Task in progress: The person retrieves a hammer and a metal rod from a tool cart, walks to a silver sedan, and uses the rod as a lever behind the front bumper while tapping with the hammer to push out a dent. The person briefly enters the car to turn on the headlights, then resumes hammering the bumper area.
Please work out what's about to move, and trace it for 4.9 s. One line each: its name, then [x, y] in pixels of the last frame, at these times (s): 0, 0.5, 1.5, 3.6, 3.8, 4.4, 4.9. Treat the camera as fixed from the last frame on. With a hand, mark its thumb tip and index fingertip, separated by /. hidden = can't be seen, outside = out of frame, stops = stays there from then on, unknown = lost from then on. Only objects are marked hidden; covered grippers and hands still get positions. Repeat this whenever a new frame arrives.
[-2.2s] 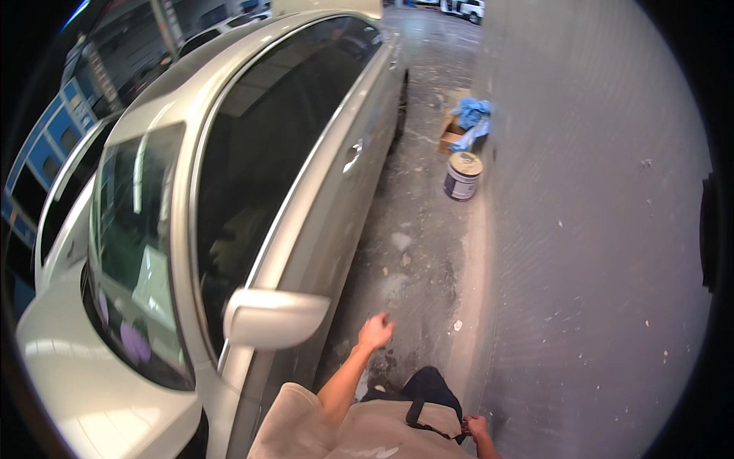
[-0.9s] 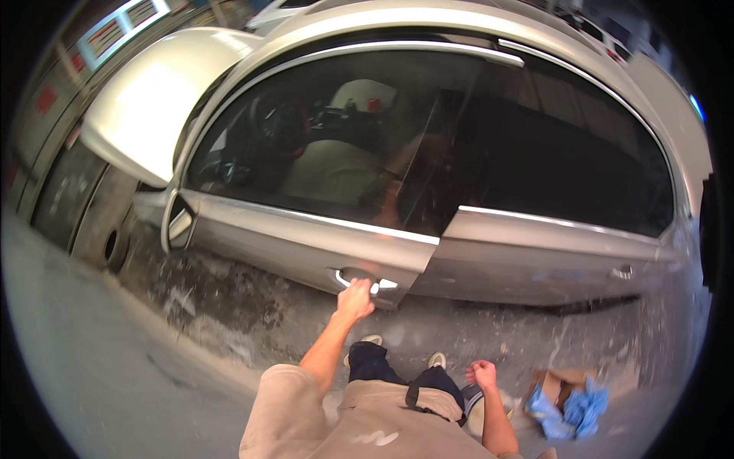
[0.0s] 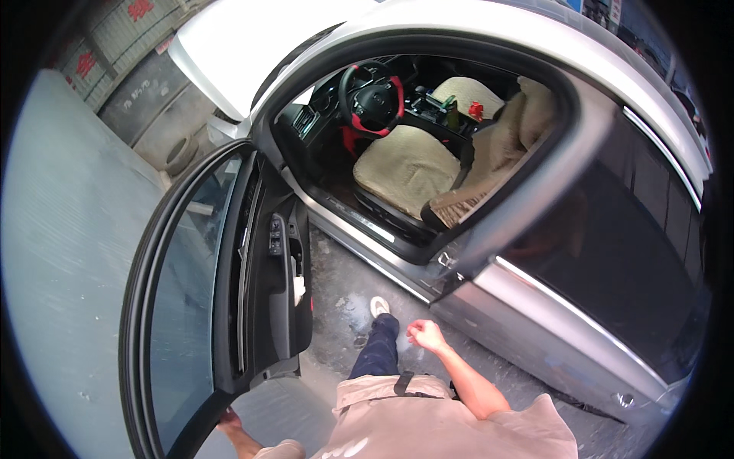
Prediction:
silver car driver's door: [239, 281] [274, 190] stops
left hand: [207, 412]/[210, 401] [230, 358]/[234, 354] [323, 255]/[323, 257] [348, 233]/[346, 234] stops
right hand: [411, 328]/[408, 330] [394, 217]/[394, 221] [419, 70]/[425, 73] [389, 150]/[383, 148] [380, 151]/[375, 151] [370, 148]/[371, 145] [365, 151]/[364, 148]

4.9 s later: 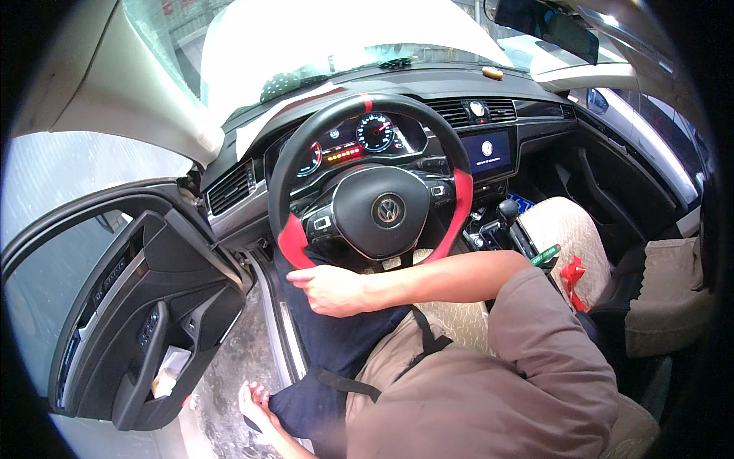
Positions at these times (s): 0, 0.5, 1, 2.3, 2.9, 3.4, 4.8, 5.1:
right hand: [323, 296]/[329, 287] [282, 164]/[310, 136] [335, 126]/[357, 101] [459, 170]/[463, 155] [456, 162]/[451, 167] [462, 174]/[455, 177] [472, 265]/[480, 251] [475, 259]/[481, 253]

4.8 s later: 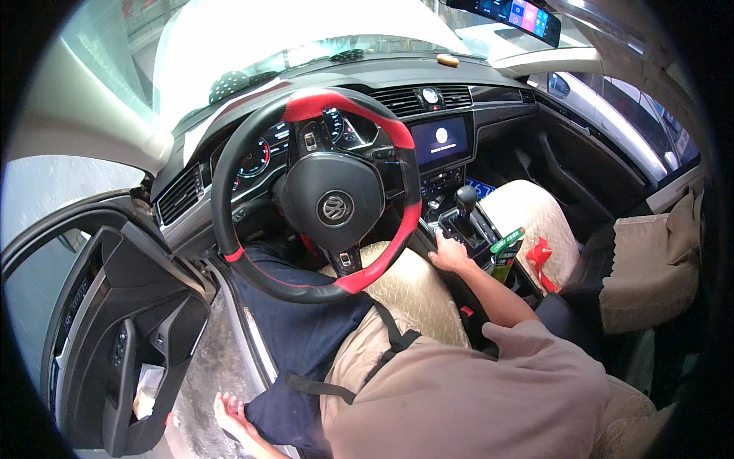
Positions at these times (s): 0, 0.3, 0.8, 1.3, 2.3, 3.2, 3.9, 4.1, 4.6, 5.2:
silver car driver's door: [89, 316] [89, 316] [89, 316] [89, 316] [97, 349] hidden [179, 409] [229, 380] stops
left hand: [217, 400]/[217, 393] [219, 400]/[219, 394] [221, 397]/[220, 391] [217, 432]/[217, 428] unknown
right hand: [434, 254]/[441, 239] [437, 247]/[442, 242] [361, 341]/[369, 336] [214, 376]/[217, 375] [106, 403]/[108, 394] unknown

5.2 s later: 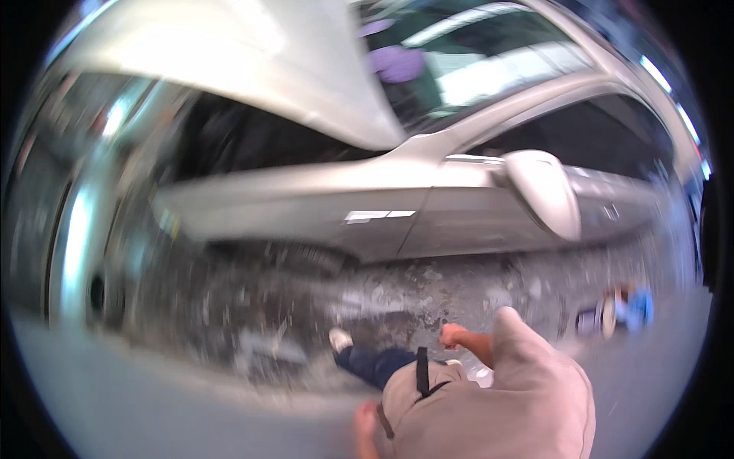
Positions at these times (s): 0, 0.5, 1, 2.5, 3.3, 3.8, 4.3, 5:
long metal pry rod: [315, 294] [315, 294] [315, 294] [299, 294] [253, 262] [249, 261] [244, 255] [234, 254]
left hand: [372, 402]/[375, 404] [277, 364]/[280, 363] [241, 374]/[245, 376] [204, 244]/[188, 236] [236, 250]/[239, 248] [227, 248]/[228, 247] [224, 243]/[222, 244] [222, 242]/[219, 245]
right hand: [443, 343]/[447, 347] [274, 317]/[282, 315] [298, 337]/[304, 337] [331, 310]/[331, 309] [292, 296]/[299, 295] [281, 284]/[289, 281] [270, 272]/[276, 270] [259, 269]/[260, 265]

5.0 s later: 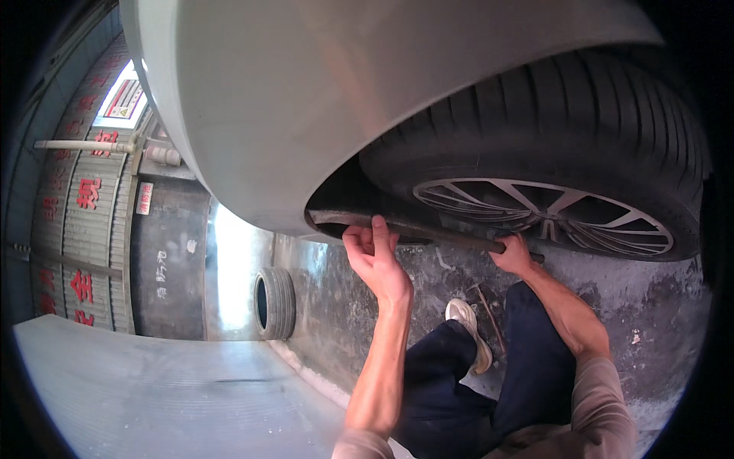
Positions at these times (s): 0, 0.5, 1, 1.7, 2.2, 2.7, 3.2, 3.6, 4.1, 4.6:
long metal pry rod: [427, 233] [452, 239] [457, 269] [455, 242] [422, 226] [442, 244] [478, 239] [485, 204] [489, 186] [503, 181]
left hand: [372, 214]/[369, 224] [389, 203]/[374, 208] [394, 214]/[386, 213] [406, 203]/[399, 210] [379, 197]/[367, 202] [374, 200]/[368, 204] [415, 202]/[427, 225] [408, 182]/[426, 201] [364, 168]/[375, 185] [369, 167]/[379, 183]
right hand: [490, 252]/[490, 241] [520, 264]/[521, 259] [540, 339]/[554, 333] [552, 295]/[560, 283] [491, 255]/[495, 247] [519, 291]/[536, 286] [554, 296]/[583, 289] [564, 253]/[584, 250] [576, 238]/[592, 233] [597, 230]/[602, 227]

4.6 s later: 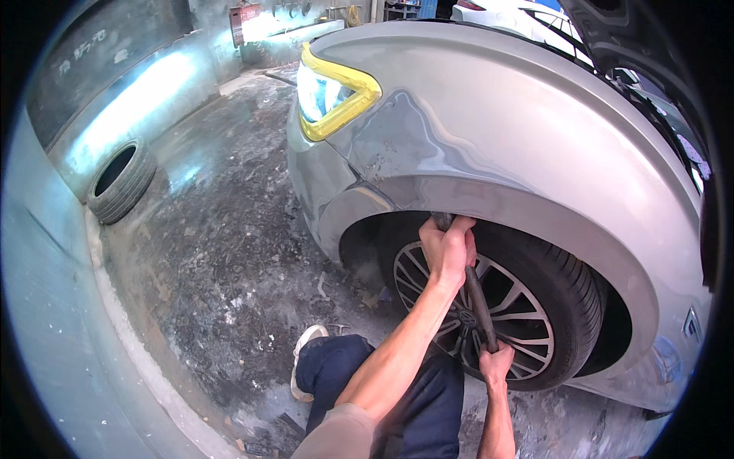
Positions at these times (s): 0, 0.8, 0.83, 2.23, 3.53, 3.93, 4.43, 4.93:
long metal pry rod: [471, 281] [481, 287] [484, 287] [480, 291] [467, 301] [490, 308] [513, 301] [521, 296]
left hand: [469, 215]/[464, 228] [467, 203]/[463, 214] [467, 204]/[463, 214] [470, 209]/[467, 221] [453, 211]/[444, 230] [459, 208]/[449, 231] [461, 206]/[465, 221] [479, 206]/[476, 225]
right hand: [486, 346]/[488, 347] [507, 360]/[514, 359] [511, 361]/[519, 360] [495, 353]/[503, 352] [503, 386]/[514, 382] [537, 398]/[548, 392] [574, 390]/[586, 382] [578, 387]/[580, 384]

